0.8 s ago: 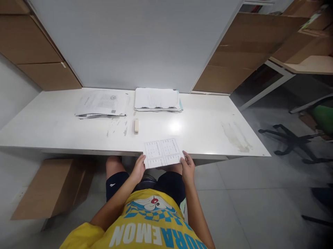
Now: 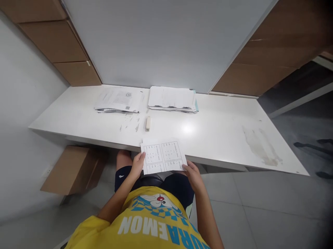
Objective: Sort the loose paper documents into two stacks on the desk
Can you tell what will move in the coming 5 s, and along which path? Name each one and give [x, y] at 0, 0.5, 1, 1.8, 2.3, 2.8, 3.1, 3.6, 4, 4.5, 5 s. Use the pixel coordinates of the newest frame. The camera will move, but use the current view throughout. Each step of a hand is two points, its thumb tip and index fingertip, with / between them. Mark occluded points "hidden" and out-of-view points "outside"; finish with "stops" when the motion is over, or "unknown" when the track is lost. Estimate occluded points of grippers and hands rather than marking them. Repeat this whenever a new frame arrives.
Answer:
white paper printed with grid tables: [163, 156] [159, 154] [160, 153] [157, 157] [157, 147] [156, 146] [157, 144] [158, 140] [158, 140] [159, 139] [162, 128]
left hand: [147, 152]/[150, 155] [140, 157]/[142, 164] [143, 164]/[143, 171] [141, 165]/[140, 172] [139, 153]/[136, 161] [138, 150]/[136, 158] [139, 149]/[136, 157] [140, 145]/[136, 152] [139, 135]/[140, 138] [155, 127]/[157, 120] [152, 126]/[155, 121]
right hand: [182, 164]/[179, 160] [176, 158]/[174, 157] [178, 157]/[177, 156] [175, 160]/[176, 156] [171, 150]/[171, 148] [173, 149]/[173, 147] [172, 148]/[172, 146] [172, 144]/[171, 145] [172, 144]/[172, 146] [173, 144]/[174, 146] [179, 127]/[178, 127]

